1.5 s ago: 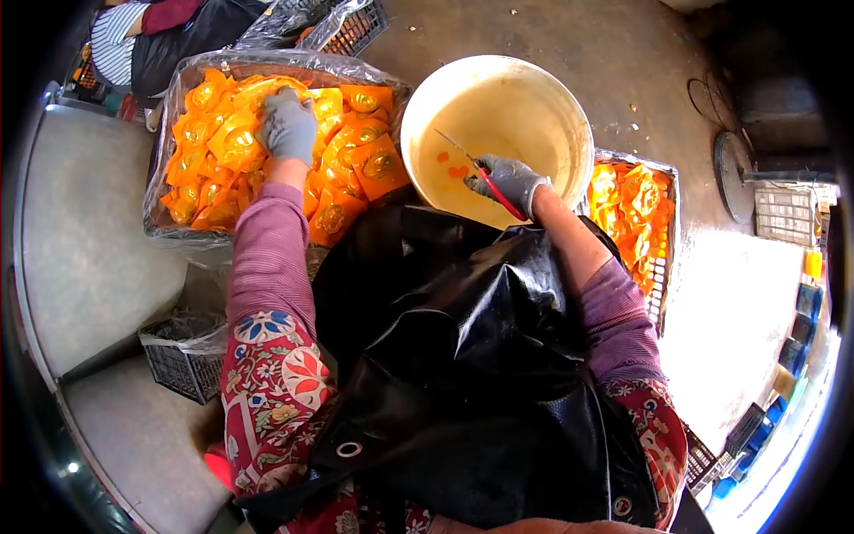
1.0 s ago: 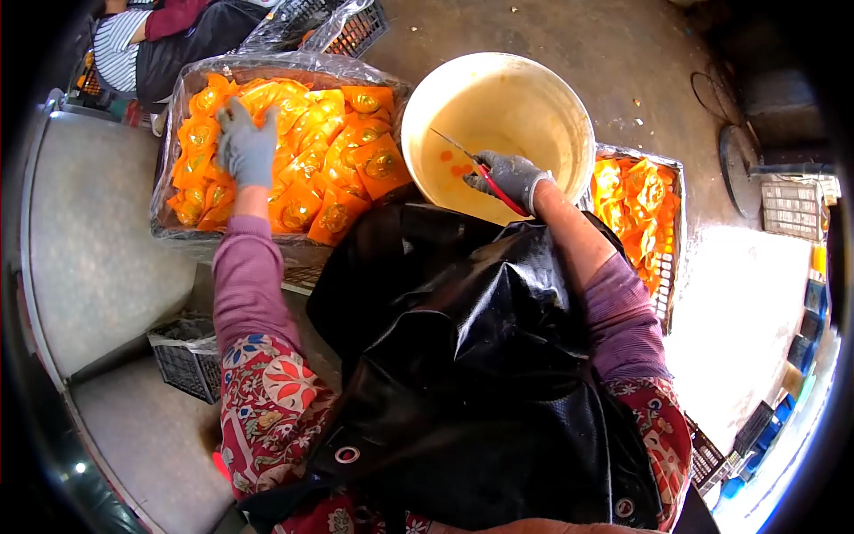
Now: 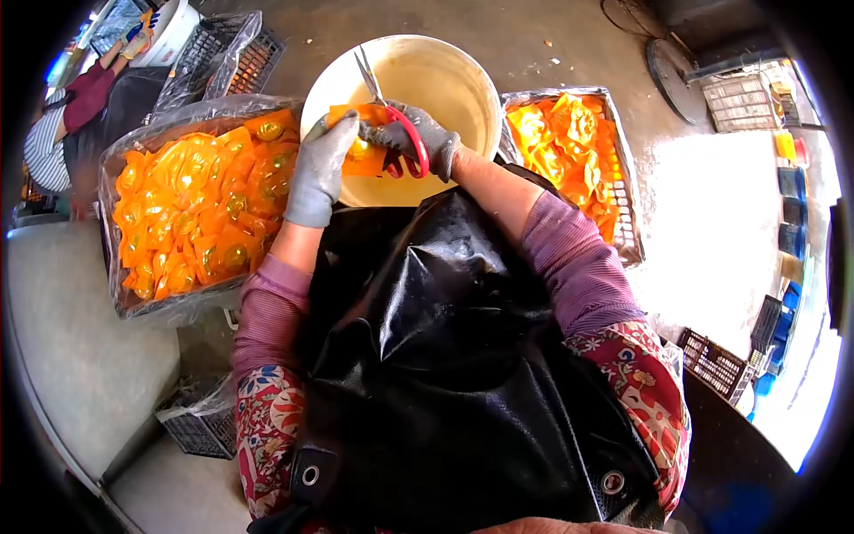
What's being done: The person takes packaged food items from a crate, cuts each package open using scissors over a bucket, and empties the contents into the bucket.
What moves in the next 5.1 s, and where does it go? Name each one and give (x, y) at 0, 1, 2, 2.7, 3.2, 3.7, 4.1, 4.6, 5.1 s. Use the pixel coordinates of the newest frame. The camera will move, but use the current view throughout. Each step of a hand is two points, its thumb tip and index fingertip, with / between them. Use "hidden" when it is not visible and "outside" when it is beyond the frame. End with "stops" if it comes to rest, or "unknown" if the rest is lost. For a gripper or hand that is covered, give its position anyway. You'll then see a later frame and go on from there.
red-handled scissors: (391, 111) (378, 146) (384, 139) (382, 138) (399, 139) (394, 137) (401, 144) (392, 154) (389, 145)
orange food packet: (360, 139) (318, 127) (345, 116) (348, 112) (317, 107) (314, 114) (308, 102) (227, 154) (228, 157)
left hand: (347, 117)/(355, 113) (286, 104)/(302, 103) (325, 129)/(332, 130) (334, 111)/(341, 109) (306, 108)/(308, 112) (304, 115)/(305, 117) (307, 102)/(311, 99) (260, 148)/(255, 151) (230, 155)/(232, 158)
right hand: (358, 130)/(365, 132) (380, 157)/(368, 153) (369, 157)/(369, 149) (381, 150)/(377, 154) (393, 160)/(383, 148) (388, 151)/(385, 142) (397, 157)/(405, 153) (399, 166)/(395, 160) (385, 154)/(391, 151)

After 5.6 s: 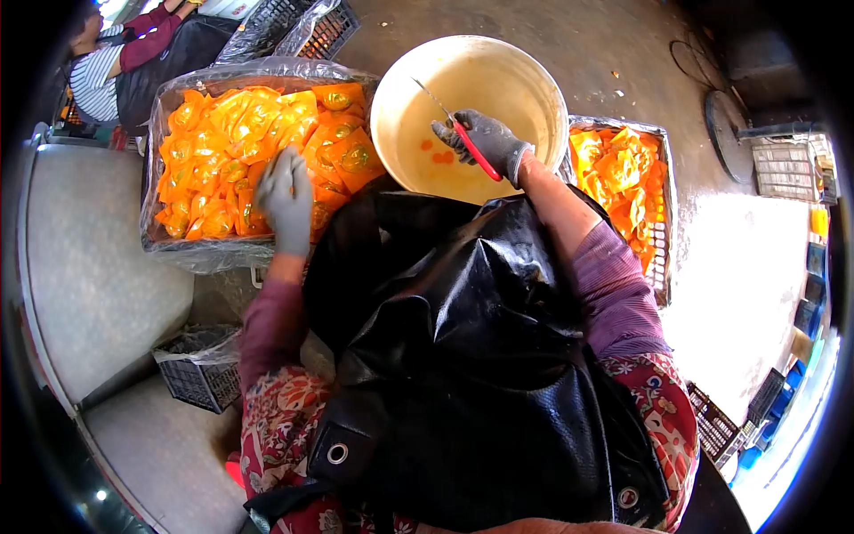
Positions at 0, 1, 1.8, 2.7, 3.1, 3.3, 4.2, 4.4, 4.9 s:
red-handled scissors: (456, 125) (449, 136) (455, 111) (463, 113) (449, 141) stops
orange food packet: hidden hidden (383, 113) (391, 106) (400, 117) (398, 100) (415, 105) (417, 103) (404, 104)
left hand: (302, 160)/(295, 150) (330, 141)/(325, 120) (362, 99)/(371, 94) (380, 89)/(387, 91) (372, 83)/(369, 88) (364, 83)/(383, 91) (389, 116)/(392, 114) (388, 115)/(389, 107) (403, 98)/(402, 89)
right hand: (439, 130)/(451, 139) (435, 144)/(442, 145) (436, 122)/(434, 114) (441, 121)/(436, 113) (443, 146)/(429, 141) (447, 142)/(436, 140) (442, 149)/(437, 136) (451, 152)/(441, 142) (438, 149)/(433, 146)

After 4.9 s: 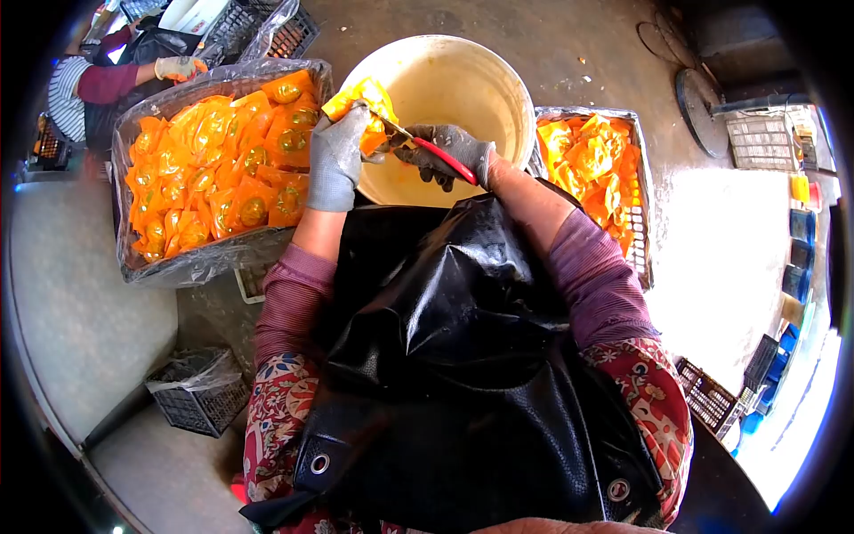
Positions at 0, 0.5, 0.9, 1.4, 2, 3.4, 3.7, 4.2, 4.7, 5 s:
red-handled scissors: (412, 139) (409, 138) (414, 139) (431, 125) (422, 139) (426, 113) (433, 111) (430, 113) (408, 140) (411, 137)
orange food packet: (363, 111) (366, 103) (371, 102) (338, 102) (336, 94) hidden hidden hidden hidden hidden
orange food packet: hidden hidden hidden hidden hidden (386, 127) (398, 133) (334, 105) (358, 106) (357, 102)
left hand: (362, 105)/(361, 96) (356, 94)/(365, 100) (359, 95)/(369, 97) (334, 102)/(340, 96) (349, 94)/(362, 88) (356, 107)/(358, 115) (389, 115)/(396, 114) (313, 108)/(317, 102) (326, 103)/(332, 99) (338, 105)/(343, 101)
right hand: (401, 154)/(396, 151) (404, 148)/(396, 160) (407, 146)/(394, 161) (405, 144)/(406, 141) (420, 156)/(424, 155) (394, 124)/(395, 116) (405, 119)/(407, 112) (407, 119)/(405, 117) (396, 154)/(388, 146) (395, 145)/(390, 141)

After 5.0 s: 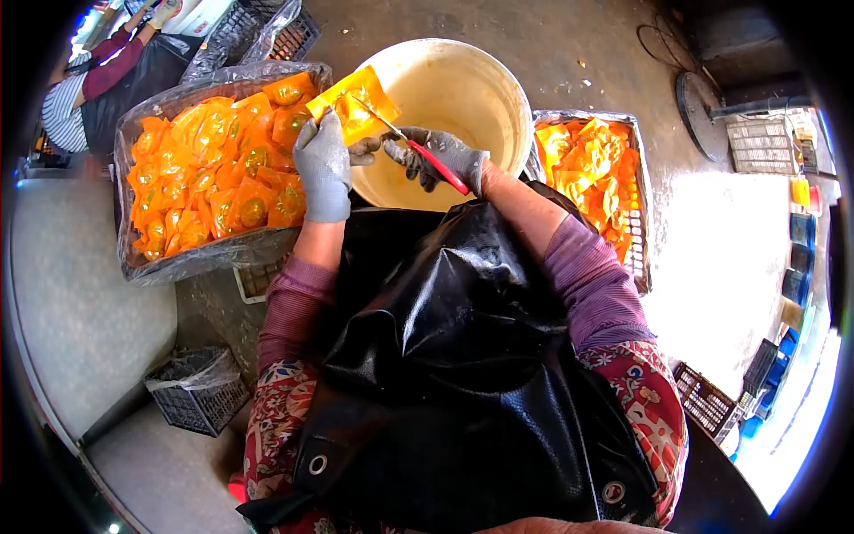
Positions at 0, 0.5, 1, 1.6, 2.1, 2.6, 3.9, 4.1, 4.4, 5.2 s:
red-handled scissors: (408, 140) (413, 135) (415, 138) (406, 140) (420, 137) (418, 152) (424, 120) (421, 122) (435, 104) (422, 116)
orange food packet: (355, 105) (376, 108) (377, 115) (373, 110) (333, 110) hidden hidden hidden hidden hidden
orange food packet: hidden hidden hidden hidden hidden hidden (396, 136) (395, 147) (352, 120) (392, 137)
left hand: (336, 108)/(342, 104) (349, 112)/(350, 117) (347, 107)/(348, 111) (356, 104)/(365, 106) (323, 108)/(322, 102) (406, 92)/(407, 74) (384, 116)/(395, 122) (389, 122)/(392, 132) (334, 108)/(349, 109) (395, 119)/(404, 129)
right hand: (392, 148)/(388, 143) (401, 148)/(394, 142) (402, 153)/(403, 149) (397, 155)/(394, 160) (405, 153)/(404, 151) (418, 175)/(412, 164) (400, 130)/(401, 134) (407, 140)/(403, 139) (406, 110)/(412, 102) (398, 131)/(400, 117)

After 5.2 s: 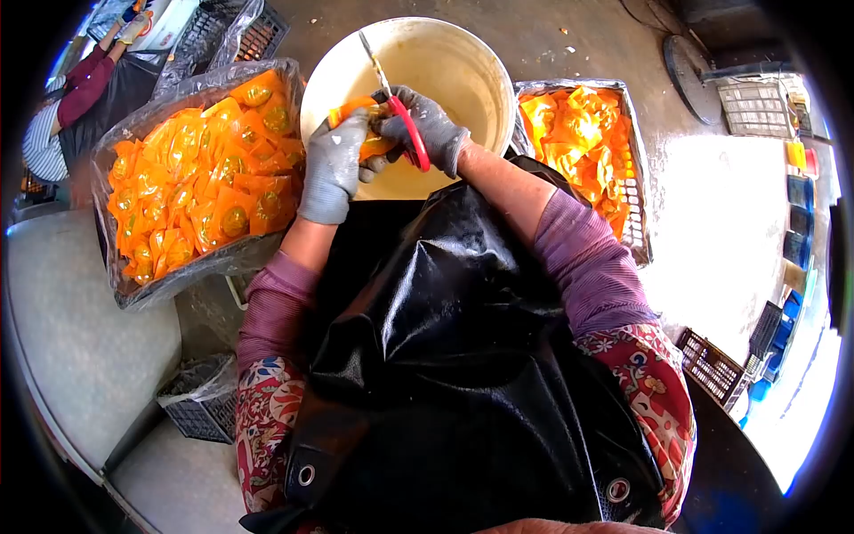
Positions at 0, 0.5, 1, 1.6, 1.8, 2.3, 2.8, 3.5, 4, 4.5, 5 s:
red-handled scissors: (394, 101) (381, 136) (377, 132) (382, 126) (383, 125) (381, 126) (377, 133) (397, 116) (434, 98) (463, 86) (394, 109)
orange food packet: (363, 128) (290, 111) (316, 101) (343, 99) (342, 98) (337, 101) (338, 106) (367, 82) hidden hidden hidden
left hand: (363, 109)/(376, 117) (258, 114)/(278, 102) (284, 102)/(302, 104) (310, 105)/(320, 122) (318, 113)/(321, 118) (317, 97)/(324, 96) (324, 95)/(331, 101) (358, 76)/(364, 72) (331, 67)/(327, 60) (276, 171)/(269, 179) (276, 215)/(267, 229)
right hand: (368, 121)/(371, 105) (362, 146)/(357, 134) (360, 148)/(361, 146) (362, 141)/(365, 132) (368, 143)/(370, 136) (365, 144)/(368, 139) (364, 144)/(360, 156) (380, 134)/(389, 144) (617, 177)/(617, 169) (456, 97)/(457, 72) (378, 120)/(381, 106)

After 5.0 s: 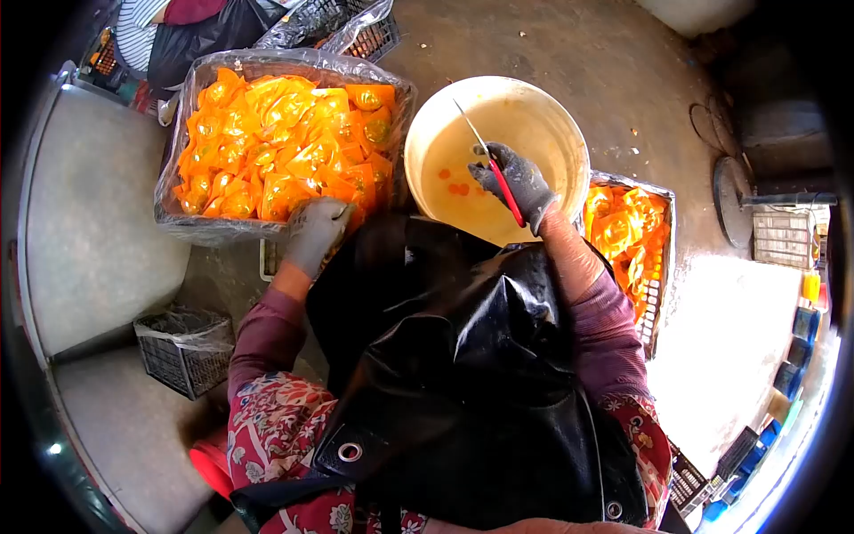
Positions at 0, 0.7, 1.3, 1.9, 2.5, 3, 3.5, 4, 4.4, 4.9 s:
red-handled scissors: (491, 160) (477, 169) (474, 181) (471, 183) (477, 181) (477, 166) (506, 149) (505, 147) (476, 170) (489, 165)
orange food packet: hidden hidden hidden hidden (234, 92) (279, 81) (474, 171) (425, 131) (438, 134) (446, 121)
left hand: (352, 208)/(338, 217) (293, 88)/(275, 78) (279, 102)/(272, 94) (262, 118)/(255, 118) (262, 92)/(240, 90) (264, 77)/(267, 79) (472, 151)/(473, 152) (412, 111)/(415, 120) (415, 112)/(416, 109) (426, 119)/(428, 121)
right hand: (477, 164)/(479, 153) (466, 178)/(474, 159) (464, 190)/(473, 178) (466, 191)/(470, 180) (465, 192)/(473, 175) (464, 176)/(470, 161) (481, 158)/(483, 152) (487, 147)/(481, 144) (467, 181)/(456, 175) (481, 169)/(469, 148)

